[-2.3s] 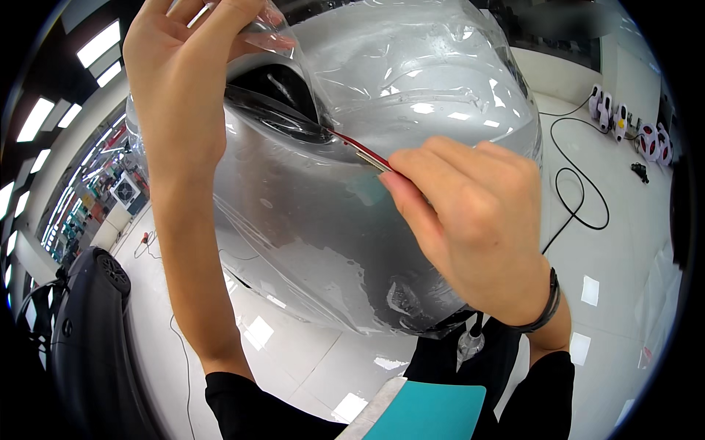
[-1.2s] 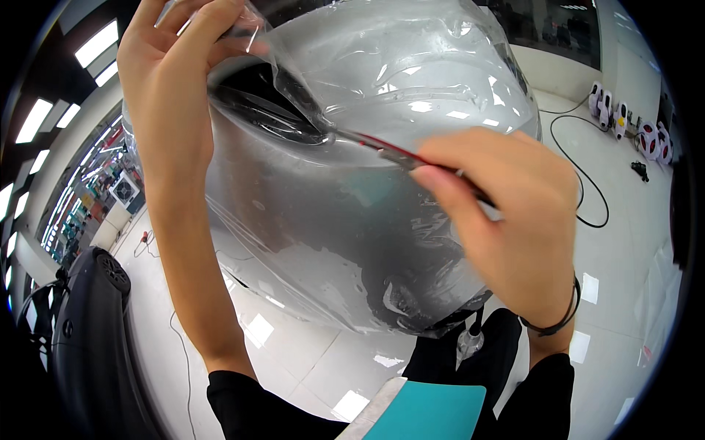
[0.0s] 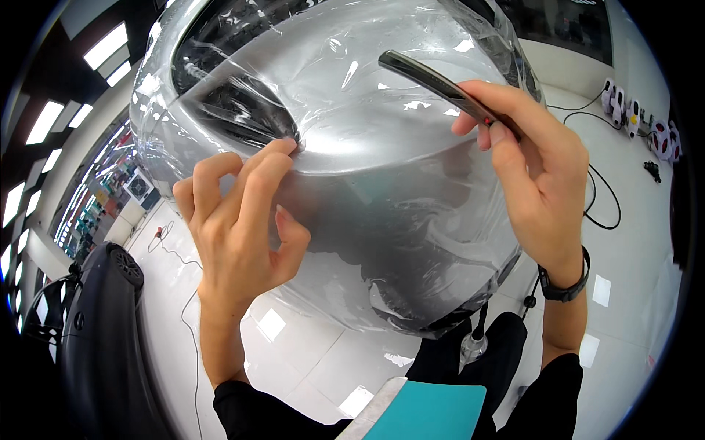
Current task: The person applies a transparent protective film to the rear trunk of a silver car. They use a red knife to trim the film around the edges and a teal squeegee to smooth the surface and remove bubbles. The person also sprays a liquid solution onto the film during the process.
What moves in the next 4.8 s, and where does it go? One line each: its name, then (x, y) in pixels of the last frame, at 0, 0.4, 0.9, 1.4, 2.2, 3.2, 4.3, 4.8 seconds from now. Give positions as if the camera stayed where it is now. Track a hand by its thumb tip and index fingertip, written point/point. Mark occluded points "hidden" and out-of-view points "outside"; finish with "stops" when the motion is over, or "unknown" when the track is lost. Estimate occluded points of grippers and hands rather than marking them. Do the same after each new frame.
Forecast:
red utility knife: (457, 98) (477, 112) (414, 208) (246, 238) (250, 232) (254, 222) (242, 219) (247, 214)
teal squeegee: (419, 415) (419, 415) (419, 415) (419, 415) (419, 415) (442, 269) (446, 279) (467, 273)
transparent protective film: (347, 148) (353, 149) (368, 156) stops
left hand: (268, 219)/(284, 160) (271, 208)/(286, 155) (323, 271)/(312, 201) (253, 232)/(244, 234) (267, 234)/(262, 228) (270, 229)/(263, 225) (252, 220)/(256, 217) (251, 219)/(258, 216)
right hand: (497, 130)/(458, 86) (512, 143)/(477, 107) (479, 225)/(442, 182) (401, 261)/(347, 163) unknown

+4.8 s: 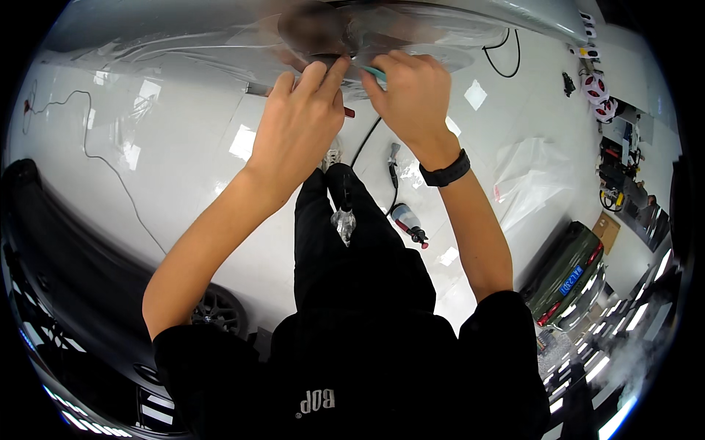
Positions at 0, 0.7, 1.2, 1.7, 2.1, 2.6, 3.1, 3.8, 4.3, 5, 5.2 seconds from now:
red utility knife: (301, 100) (307, 92) (317, 130) (288, 124) (277, 81) (396, 79) (303, 155) (249, 147) (247, 138) stops
teal squeegee: (379, 75) (386, 60) (440, 100) (424, 82) (424, 79) (453, 50) (371, 138) (320, 81) (329, 86) (328, 89) (340, 151)
transparent protective film: (363, 46) (363, 46) (363, 46) (397, 49) (385, 42) (408, 41) (407, 49) (380, 39) (374, 38) (374, 42) (379, 47)
left hand: (310, 107)/(313, 103) (317, 101)/(322, 94) (315, 124)/(344, 94) (272, 112)/(314, 60) (325, 41)/(314, 37) (396, 36)/(417, 8) (302, 116)/(323, 97) (269, 105)/(272, 101) (265, 95)/(265, 95) (256, 93)/(254, 100) (251, 97)/(249, 104)
right hand: (367, 72)/(378, 66) (375, 61)/(383, 55) (427, 92)/(438, 88) (422, 58)/(438, 28) (427, 44)/(429, 39) (443, 30)/(455, 29) (387, 107)/(392, 88) (325, 63)/(325, 46) (319, 55)/(317, 43) (321, 56)/(324, 29) (369, 126)/(390, 75)

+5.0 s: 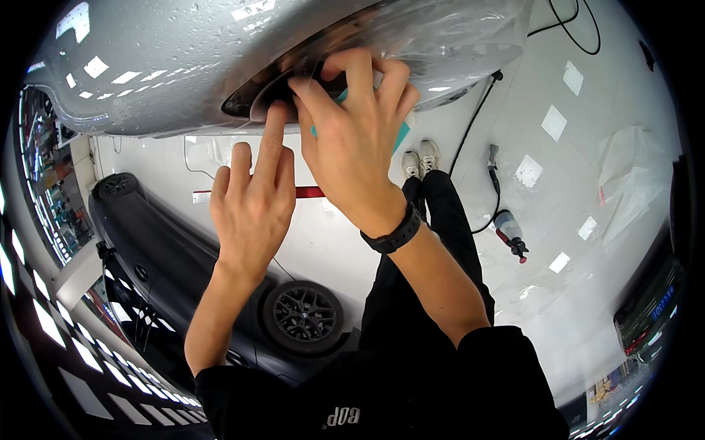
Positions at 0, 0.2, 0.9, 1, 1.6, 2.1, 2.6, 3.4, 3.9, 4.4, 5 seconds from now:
red utility knife: (261, 195) (263, 198) (260, 197) (260, 197) (278, 197) (267, 189) (268, 186) (305, 140) (299, 130) (307, 163) (302, 167)
teal squeegee: (361, 123) (390, 185) (332, 146) (324, 139) (330, 122) (336, 117) (355, 258) outside stops
clear spray bottle with black trigger: (427, 249) (427, 249) (427, 249) (427, 249) (427, 249) (427, 249) (427, 249) (427, 249) (426, 239) (477, 190) (497, 171)
left hand: (265, 160)/(263, 167) (263, 163)/(261, 171) (263, 164)/(260, 176) (264, 166)/(261, 177) (286, 167)/(286, 170) (270, 161)/(271, 166) (273, 161)/(270, 162) (308, 126)/(321, 96) (307, 119)/(313, 107) (313, 130)/(316, 107) (305, 125)/(308, 118)
right hand: (315, 108)/(298, 85) (379, 176)/(369, 123) (333, 146)/(327, 122) (327, 143)/(322, 121) (339, 133)/(338, 122) (349, 128)/(353, 127) (355, 249)/(358, 238) (447, 252)/(449, 213) (410, 221)/(423, 201) (441, 174)/(410, 130) (413, 123)/(400, 124)

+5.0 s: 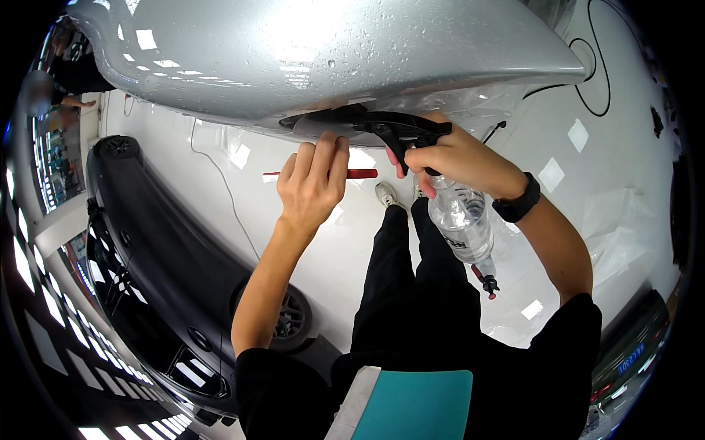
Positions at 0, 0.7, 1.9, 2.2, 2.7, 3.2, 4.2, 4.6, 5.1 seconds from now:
red utility knife: (322, 175) (314, 153) (317, 199) (300, 198) (300, 193) (300, 202) (292, 187) stops
teal squeegee: (408, 407) (408, 407) (408, 407) (408, 407) (408, 407) (408, 407) (371, 388) (354, 177) (350, 152)
clear spray bottle with black trigger: (454, 203) (469, 206) (412, 243) (397, 261) (387, 246) stops
left hand: (330, 145)/(334, 141) (325, 140)/(332, 133) (326, 169)/(338, 152) (295, 178)/(304, 172) (300, 172)/(300, 178) (301, 177)/(301, 180) (292, 171)/(288, 184) (291, 169)/(286, 181) (292, 169)/(286, 178)
right hand: (406, 162)/(397, 161) (414, 164)/(409, 164) (403, 232)/(412, 213) (393, 262)/(396, 237) (343, 135)/(344, 126) (351, 135)/(354, 131) (390, 388)/(381, 379) (369, 177)/(361, 152) (363, 164)/(350, 140)

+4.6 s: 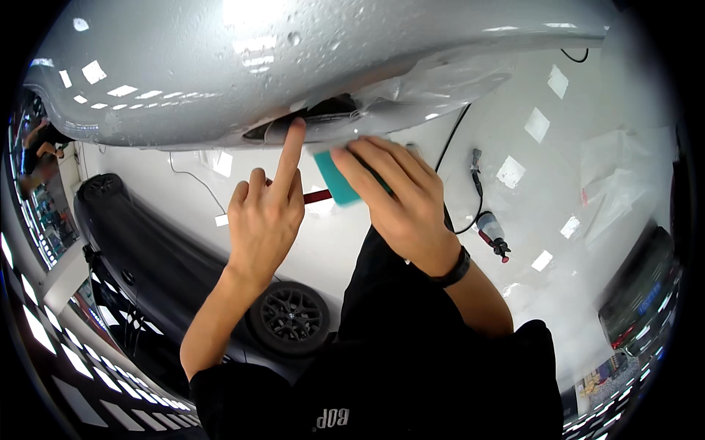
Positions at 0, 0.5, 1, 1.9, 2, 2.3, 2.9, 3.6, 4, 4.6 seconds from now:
red utility knife: (277, 205) (275, 202) (277, 203) (285, 195) (284, 193) (285, 192) (276, 198) (281, 220) (281, 220) (271, 230)
teal squeegee: (348, 175) (338, 146) (358, 137) (358, 135) (369, 131) (387, 125) (360, 152) (330, 132) (320, 126) (315, 147)
left hand: (273, 180)/(271, 196) (274, 180)/(270, 193) (276, 183)/(275, 190) (285, 174)/(308, 127) (281, 174)/(309, 125) (280, 174)/(310, 126) (280, 181)/(281, 179) (284, 199)/(282, 200) (282, 198)/(281, 204) (274, 201)/(272, 203)
right hand: (367, 173)/(352, 147) (355, 159)/(335, 134) (365, 156)/(361, 137) (364, 150)/(357, 137) (376, 143)/(368, 132) (395, 140)/(390, 131) (368, 157)/(350, 136) (340, 146)/(331, 127) (333, 136)/(315, 121) (322, 147)/(297, 128)

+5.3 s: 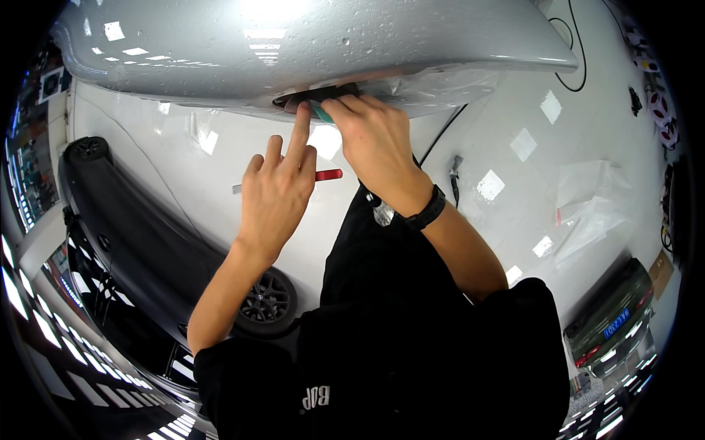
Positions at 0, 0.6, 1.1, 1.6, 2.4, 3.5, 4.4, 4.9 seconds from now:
red utility knife: (287, 181) (290, 187) (303, 170) (315, 208) (304, 170) (334, 163) (365, 187) (313, 140)
teal squeegee: (326, 113) (320, 112) (371, 122) (330, 109) (334, 106) (431, 196) (410, 252) (421, 288)
left hand: (294, 164)/(291, 166) (290, 166)/(289, 166) (307, 161)/(306, 157) (307, 207)/(310, 202) (304, 160)/(307, 156) (330, 152)/(337, 143) (359, 166)/(365, 136) (342, 94)/(327, 86)
right hand: (340, 121)/(337, 113) (335, 116)/(332, 113) (367, 126)/(360, 115) (322, 113)/(309, 95) (341, 115)/(327, 100) (428, 183)/(431, 177) (405, 302)/(400, 288) (437, 149)/(459, 105)

